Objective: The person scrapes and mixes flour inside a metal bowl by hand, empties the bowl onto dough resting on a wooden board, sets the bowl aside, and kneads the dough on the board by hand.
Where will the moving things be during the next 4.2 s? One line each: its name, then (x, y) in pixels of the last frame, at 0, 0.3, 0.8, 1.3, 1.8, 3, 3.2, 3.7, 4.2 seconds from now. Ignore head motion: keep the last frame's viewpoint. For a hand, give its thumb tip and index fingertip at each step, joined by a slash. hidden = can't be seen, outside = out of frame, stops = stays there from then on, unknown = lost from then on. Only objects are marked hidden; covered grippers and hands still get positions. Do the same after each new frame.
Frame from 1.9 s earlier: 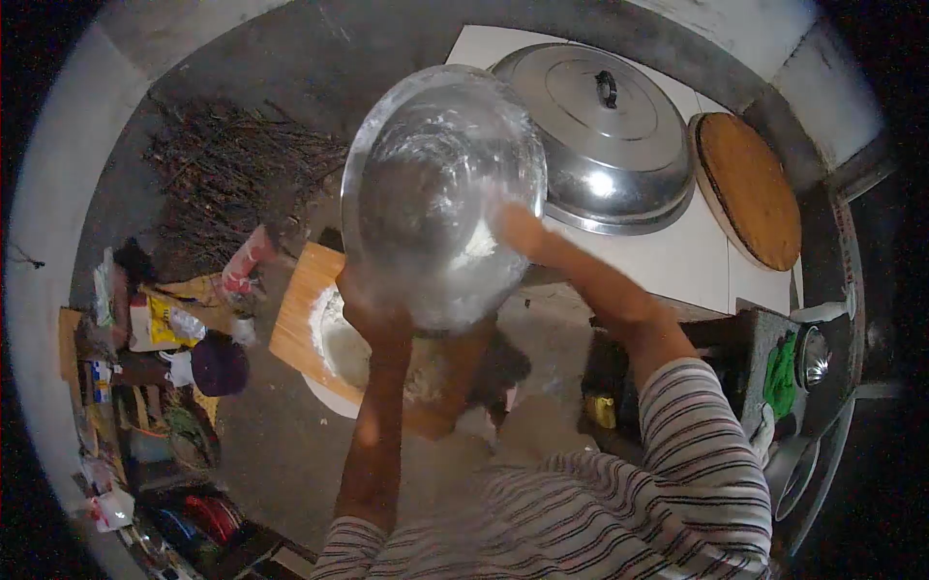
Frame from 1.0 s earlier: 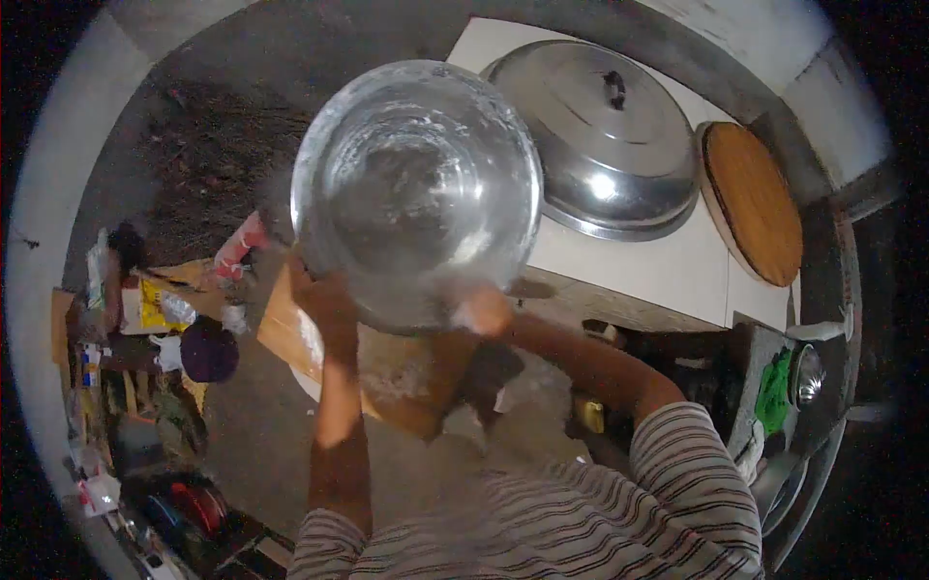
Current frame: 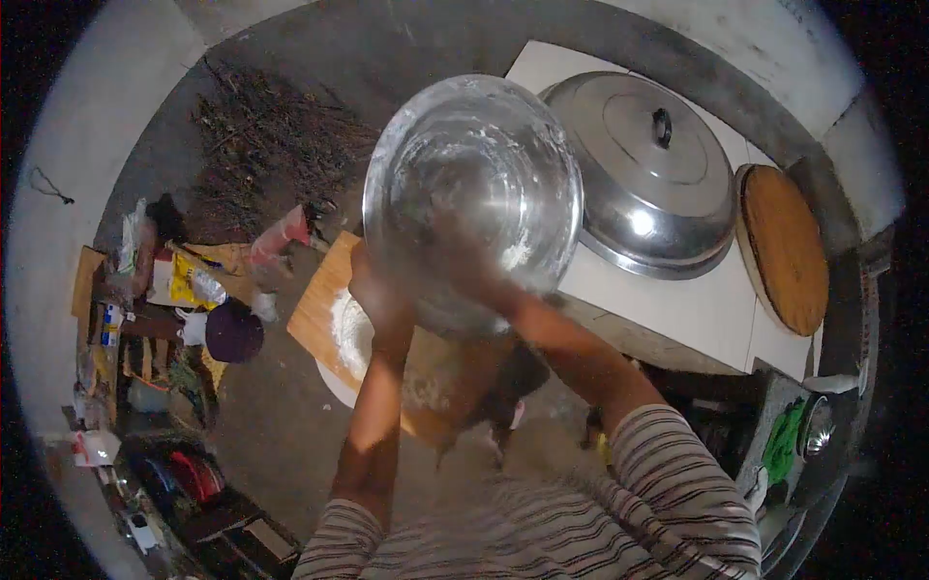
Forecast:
large metal mixing bowl: (473, 203) (486, 208) (487, 205) (470, 198) (397, 213) (323, 302) (301, 305) (257, 342) (311, 392)
left hand: (403, 254)/(387, 240) (418, 255)/(395, 235) (421, 270)/(393, 245) (401, 255)/(375, 235) (332, 274)/(308, 240) (301, 337)/(292, 303) (284, 335)/(279, 302) (182, 367)/(173, 331) (314, 469)/(315, 453)
right hand: (440, 238)/(440, 211) (447, 246)/(443, 214) (463, 192)/(478, 174) (413, 204)/(417, 182) (536, 230)/(533, 218) (341, 362)/(345, 363) (323, 358)/(326, 359) (351, 285)/(364, 276) (273, 259)/(299, 261)

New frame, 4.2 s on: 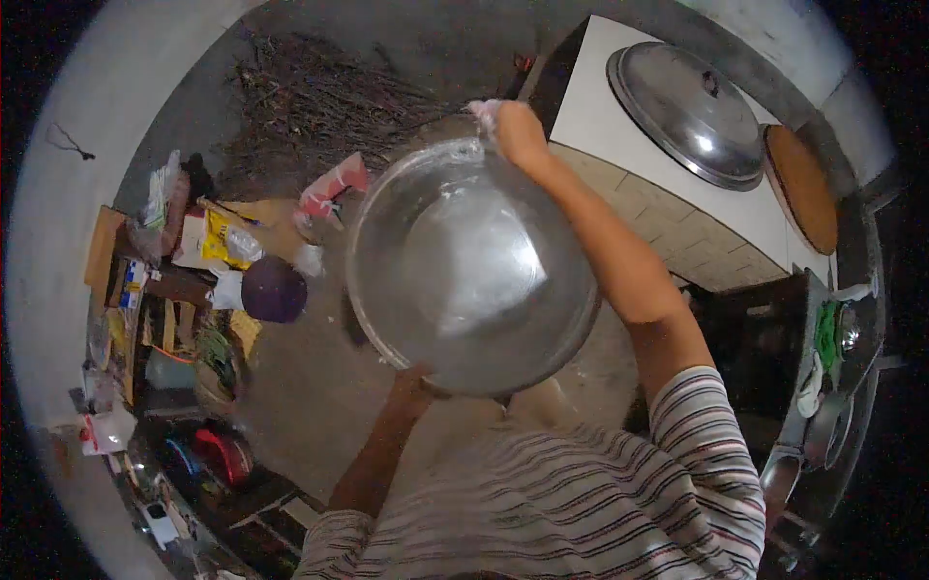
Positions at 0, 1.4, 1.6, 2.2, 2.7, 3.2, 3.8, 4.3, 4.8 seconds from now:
large metal mixing bowl: (472, 264) (453, 199) (500, 259) (322, 347) (188, 401) (131, 400) (76, 301) (76, 286) hidden
left hand: (436, 382)/(433, 365) (388, 310)/(367, 278) (418, 333)/(406, 298) (343, 406)/(334, 392) (216, 444)/(215, 445) (153, 433)/(152, 433) (86, 324)/(87, 322) (86, 306)/(83, 299) (198, 278)/(199, 270)
right hand: (478, 110)/(489, 123) (544, 234)/(540, 229) (576, 244)/(565, 243) (497, 229)/(490, 227) (453, 284)/(452, 281) (358, 256)/(363, 256) (318, 306)/(328, 300) (323, 418)/(329, 414) (431, 409)/(419, 411)

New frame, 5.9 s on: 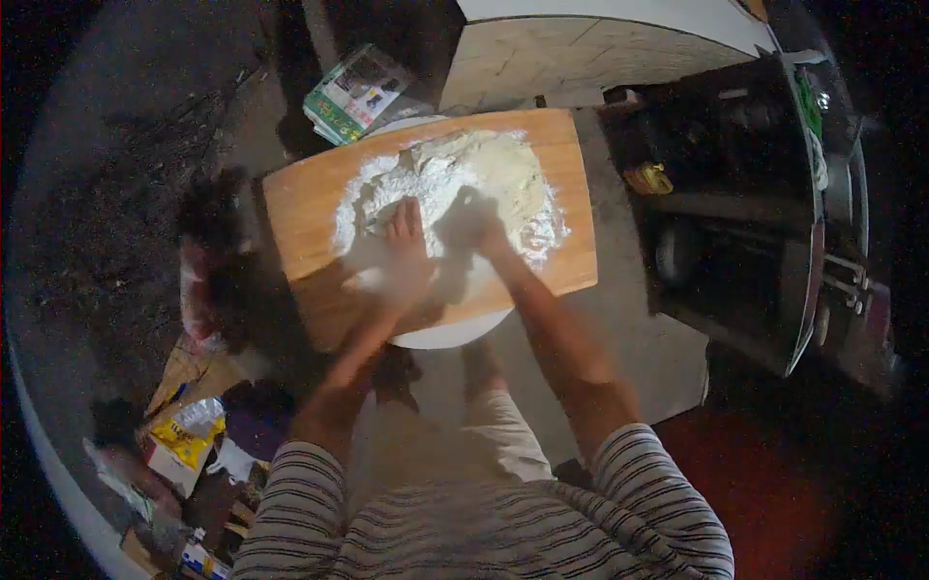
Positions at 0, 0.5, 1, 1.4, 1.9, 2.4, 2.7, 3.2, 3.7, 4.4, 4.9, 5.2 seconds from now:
large lump of floury dough: (453, 196) (467, 185) (461, 182) (461, 190) (462, 190) (453, 191) (452, 200) (457, 213) (457, 206) (492, 230) (453, 195) (439, 203)
left hand: (436, 255)/(416, 199) (483, 206)/(476, 165) (451, 209)/(450, 184) (440, 225)/(431, 214) (434, 234)/(428, 228) (423, 170)/(407, 141) (430, 168)/(411, 145) (451, 250)/(441, 217) (449, 228)/(441, 224) (539, 183)/(535, 158) (437, 209)/(447, 192) (437, 216)/(440, 204)
right hand: (454, 228)/(455, 216) (487, 190)/(498, 173) (481, 203)/(482, 191) (480, 200)/(481, 203) (493, 215)/(492, 206) (485, 127)/(496, 119) (470, 146)/(479, 132) (485, 233)/(486, 205) (476, 218)/(477, 205) (552, 199)/(551, 197) (468, 218)/(476, 205) (464, 227)/(473, 217)

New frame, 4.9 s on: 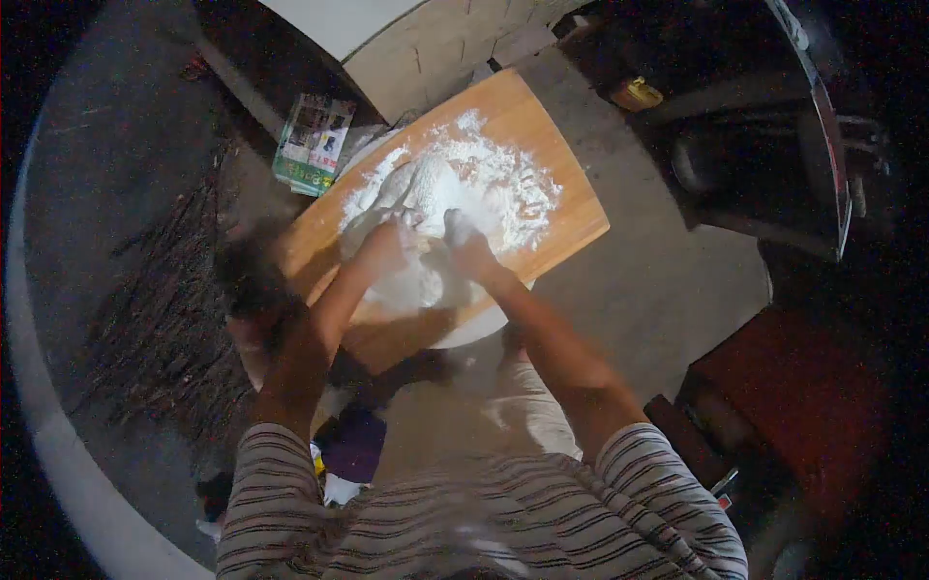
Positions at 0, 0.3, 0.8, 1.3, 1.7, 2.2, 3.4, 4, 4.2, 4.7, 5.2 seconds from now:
large lump of floury dough: (418, 229) (418, 226) (425, 237) (424, 230) (415, 246) (411, 247) (427, 235) (417, 250) (410, 245) (397, 250) (401, 233)
left hand: (408, 248)/(413, 226) (421, 237)/(422, 222) (424, 238)/(424, 222) (364, 243)/(358, 235) (382, 290)/(369, 260) (400, 288)/(402, 264) (377, 283)/(372, 268) (392, 284)/(412, 269) (392, 283)/(400, 267) (422, 299)/(374, 269) (411, 269)/(401, 257)
right hand: (438, 245)/(445, 225) (447, 241)/(454, 225) (467, 241)/(466, 228) (485, 282)/(486, 276) (462, 292)/(451, 282) (467, 272)/(456, 265) (510, 221)/(508, 215) (477, 251)/(479, 252) (472, 259)/(470, 256) (458, 264)/(449, 255) (429, 248)/(437, 238)

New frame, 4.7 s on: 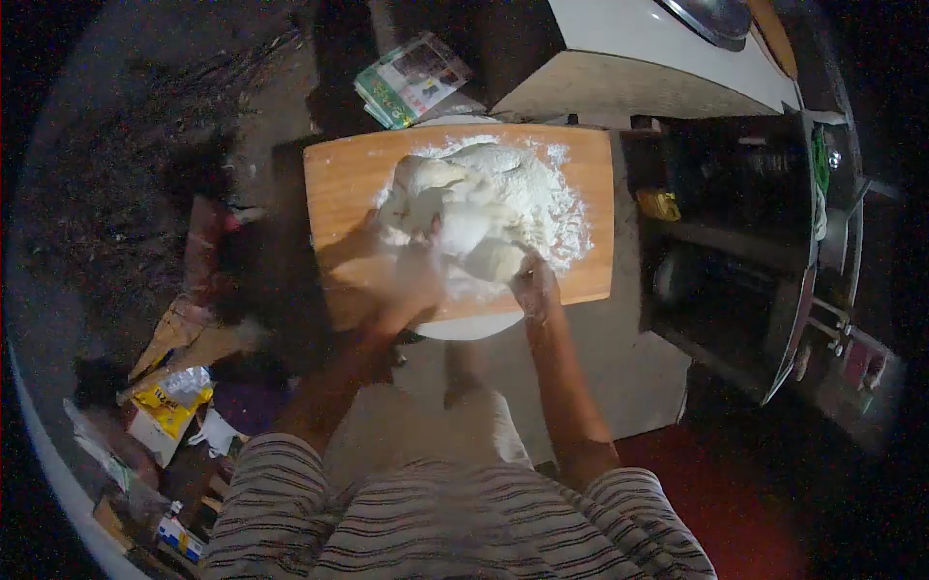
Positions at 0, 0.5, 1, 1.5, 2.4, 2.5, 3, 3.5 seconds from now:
large lump of floury dough: (467, 212) (466, 202) (468, 195) (469, 201) (494, 201) (489, 200) (503, 209) (488, 227)
left hand: (462, 273)/(431, 218) (455, 241)/(448, 226) (451, 242)/(443, 241) (432, 202)/(420, 196) (471, 253)/(471, 239) (466, 246)/(465, 234) (469, 199)/(458, 183) (487, 214)/(488, 168)
right hand: (524, 253)/(510, 243) (491, 229)/(498, 225) (472, 221)/(488, 219) (426, 161)/(430, 153) (496, 234)/(497, 223) (486, 225)/(488, 216) (531, 204)/(523, 195) (535, 201)/(539, 187)

